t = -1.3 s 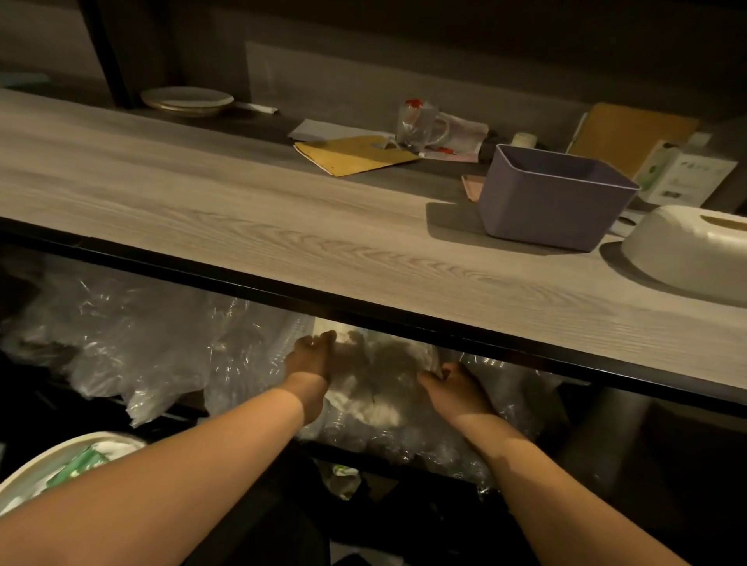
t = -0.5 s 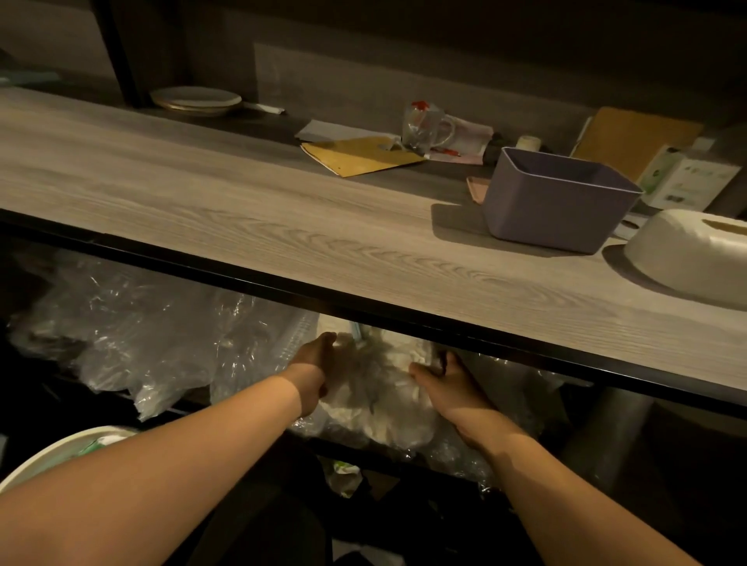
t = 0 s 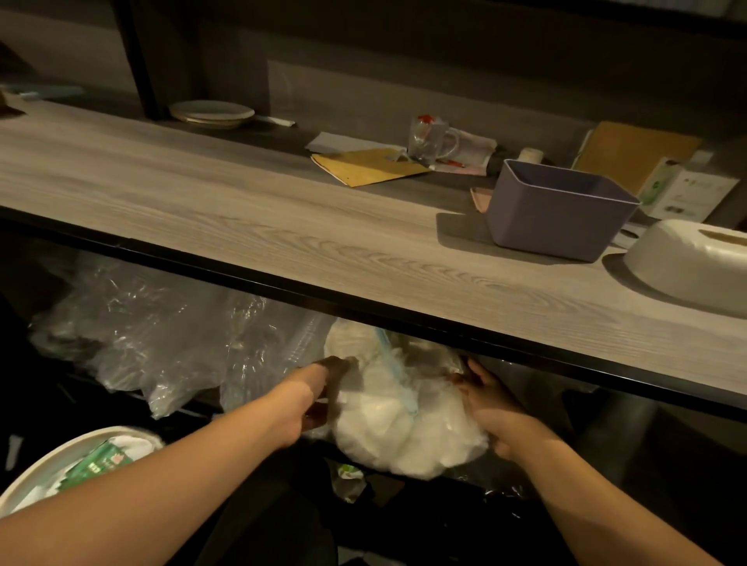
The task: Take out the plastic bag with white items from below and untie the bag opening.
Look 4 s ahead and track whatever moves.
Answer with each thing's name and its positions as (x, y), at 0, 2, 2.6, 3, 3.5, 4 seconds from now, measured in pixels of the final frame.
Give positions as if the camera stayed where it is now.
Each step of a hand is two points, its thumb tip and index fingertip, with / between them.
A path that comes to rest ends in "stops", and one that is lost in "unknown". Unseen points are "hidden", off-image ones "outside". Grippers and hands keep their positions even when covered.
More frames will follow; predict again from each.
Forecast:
plastic bag of white tissues: (399, 399) (342, 234) (368, 215) (375, 226) (375, 218) (379, 225)
light blue sealing clip: (394, 368) (356, 169) (387, 172) (396, 178) (416, 177) (410, 186)
left hand: (350, 362)/(346, 380) (232, 172)/(274, 226) (300, 185)/(291, 221) (393, 167)/(401, 159) (422, 185)/(435, 163) (448, 203)/(432, 176)
right hand: (448, 374)/(461, 353) (398, 196)/(388, 207) (460, 136)/(453, 131) (409, 202)/(417, 199) (432, 194)/(427, 199) (428, 192)/(411, 186)

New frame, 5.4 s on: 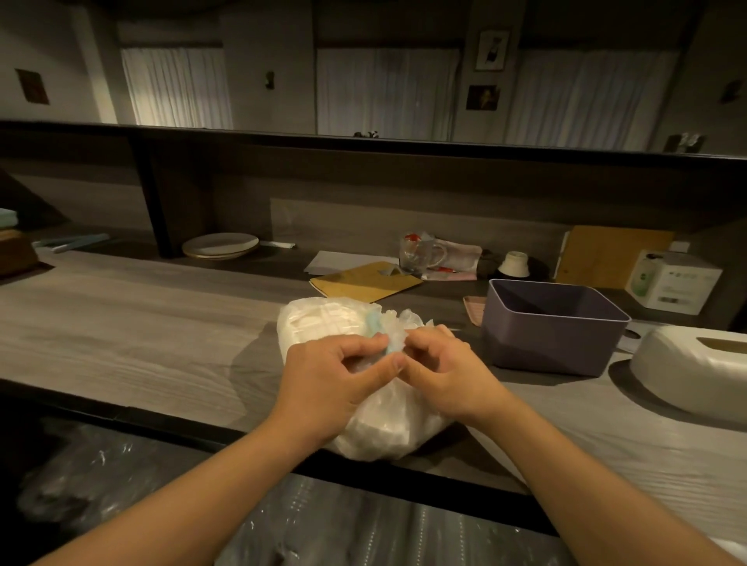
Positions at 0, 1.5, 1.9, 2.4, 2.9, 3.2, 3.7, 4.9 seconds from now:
light blue sealing clip: (378, 329) (377, 330) (369, 327) (364, 332) (368, 339) (383, 347) (390, 348) (338, 262)
left hand: (400, 359)/(387, 335) (411, 369)/(385, 331) (404, 371)/(369, 347) (391, 379)/(369, 355) (379, 380)/(366, 360) (383, 372)/(401, 337) (393, 364)/(396, 339) (292, 230)/(303, 241)
right hand: (388, 351)/(402, 370) (396, 350)/(401, 319) (395, 358)/(385, 322) (379, 367)/(372, 326) (368, 390)/(369, 348) (377, 370)/(379, 353) (395, 357)/(369, 346) (403, 309)/(399, 319)

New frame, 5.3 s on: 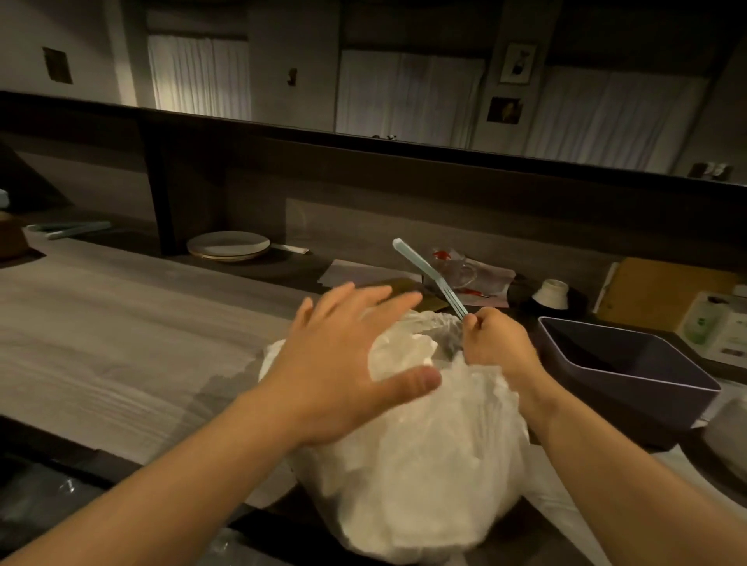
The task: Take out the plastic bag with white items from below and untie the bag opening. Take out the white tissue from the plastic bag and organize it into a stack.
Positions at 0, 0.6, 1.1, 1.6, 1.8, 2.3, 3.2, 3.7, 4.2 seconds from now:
plastic bag of white tissues: (403, 438) (402, 430) (391, 417) (386, 388) (375, 364) (380, 377) (349, 344) stops
light blue sealing clip: (434, 277) (437, 305) (477, 317) stops
left hand: (441, 367)/(422, 284) (419, 410)/(404, 348) (408, 381)/(406, 313) (325, 415)/(336, 359) (282, 341)/(277, 310) (324, 355)/(323, 300) (371, 305)/(388, 304) (399, 356)/(394, 324) (399, 360)/(394, 338)
right hand: (466, 320)/(465, 327) (468, 325)/(472, 335) (437, 332)/(440, 321) (468, 325)/(461, 324) (489, 306)/(481, 308) (478, 328)/(490, 299) (415, 356)/(419, 336) (399, 350)/(426, 337) (413, 355)/(425, 334)

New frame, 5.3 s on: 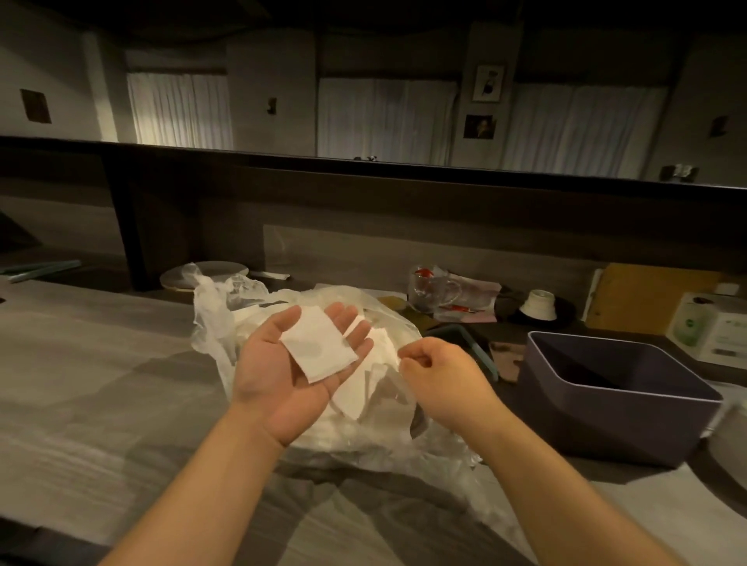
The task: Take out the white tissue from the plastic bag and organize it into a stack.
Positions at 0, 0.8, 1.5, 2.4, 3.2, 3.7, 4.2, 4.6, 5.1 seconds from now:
stack of white tissues: (317, 343) (306, 349) (321, 358) (344, 365) (325, 355) (316, 361) (320, 360) (315, 360) (310, 356)
white tissue: hidden (361, 323) (358, 330) (352, 349) hidden hidden hidden hidden hidden
white tissue: hidden hidden hidden hidden hidden hidden hidden (378, 392) (390, 359)
left hand: (302, 312)/(340, 310) (291, 310)/(334, 311) (285, 300)/(362, 317) (285, 290)/(379, 314) (290, 306)/(346, 318) (299, 310)/(346, 318) (306, 308)/(348, 320) (302, 307)/(349, 314) (294, 306)/(342, 309)
right hand: (404, 357)/(394, 347) (367, 316)/(368, 320) (364, 329)/(364, 310) (360, 353)/(366, 359) (406, 326)/(400, 336) (382, 355)/(389, 347) (391, 354)/(392, 343) (360, 401)/(356, 368) (379, 370)/(383, 353)

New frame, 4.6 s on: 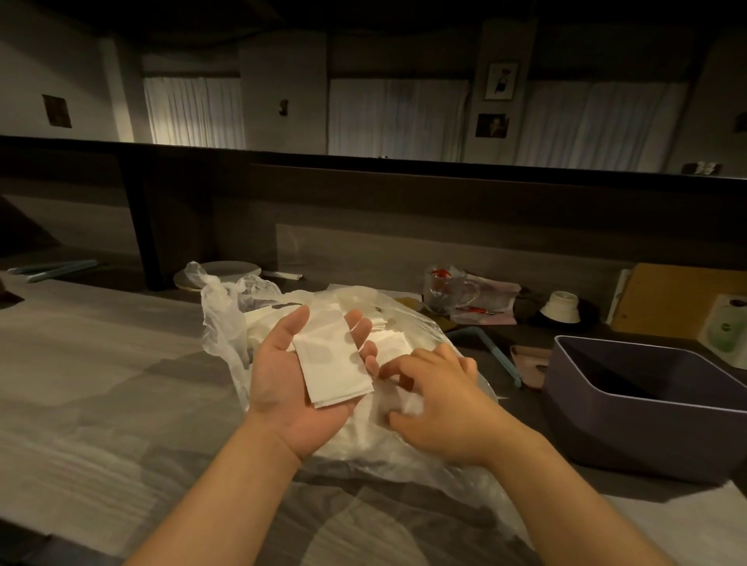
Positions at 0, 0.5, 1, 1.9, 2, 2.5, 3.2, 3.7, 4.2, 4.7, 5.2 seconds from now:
stack of white tissues: (331, 363) (326, 359) (333, 362) (357, 392) (358, 394) (357, 379) (336, 361) (328, 356) (325, 354) (323, 353) (316, 351)
white tissue: (397, 397) (409, 362) (432, 341) (374, 404) (377, 405) hidden hidden hidden hidden hidden hidden
white tissue: hidden hidden hidden hidden hidden hidden hidden hidden (391, 402) (390, 397) (403, 376)
left hand: (318, 307)/(366, 315) (310, 306)/(359, 310) (319, 313)/(358, 314) (367, 320)/(410, 340) (378, 327)/(417, 345) (374, 328)/(410, 345) (333, 313)/(366, 328) (319, 309)/(358, 315) (313, 308)/(353, 313) (307, 305)/(350, 311) (297, 304)/(341, 307)
right hand: (378, 406)/(373, 372) (398, 374)/(402, 356) (445, 314)/(440, 302) (362, 360)/(364, 348) (368, 355)/(375, 357) (349, 387)/(370, 354) (413, 371)/(412, 358) (375, 405)/(367, 379) (370, 416)/(362, 382) (369, 386)/(360, 375) (414, 342)/(409, 350)

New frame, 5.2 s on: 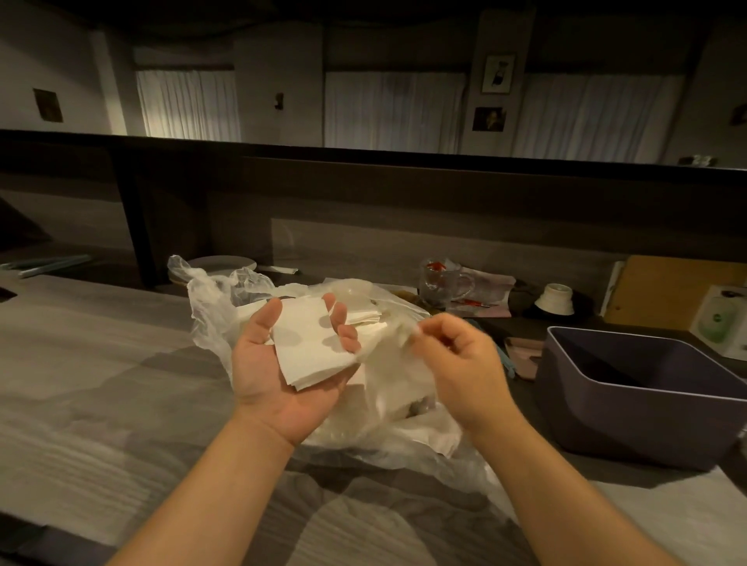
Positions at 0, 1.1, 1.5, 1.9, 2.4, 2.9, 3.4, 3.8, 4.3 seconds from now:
stack of white tissues: (310, 343) (339, 357) (352, 366) (362, 386) (364, 375) (355, 365) (336, 356) (334, 359) (330, 359)
white tissue: (397, 368) (392, 344) (368, 373) (367, 392) hidden hidden hidden hidden hidden
left hand: (291, 297)/(335, 299) (346, 309)/(382, 316) (362, 306)/(392, 324) (376, 330)/(395, 328) (397, 351)/(415, 346) (359, 310)/(390, 331) (346, 310)/(364, 313) (345, 317)/(372, 324) (337, 315)/(367, 321)
right hand: (408, 334)/(402, 341) (381, 328)/(374, 313) (379, 326)/(396, 305) (366, 346)/(374, 339) (385, 330)/(387, 296) (338, 411)/(354, 309) (408, 351)/(404, 348) (390, 390)/(396, 356) (407, 376)/(382, 374)

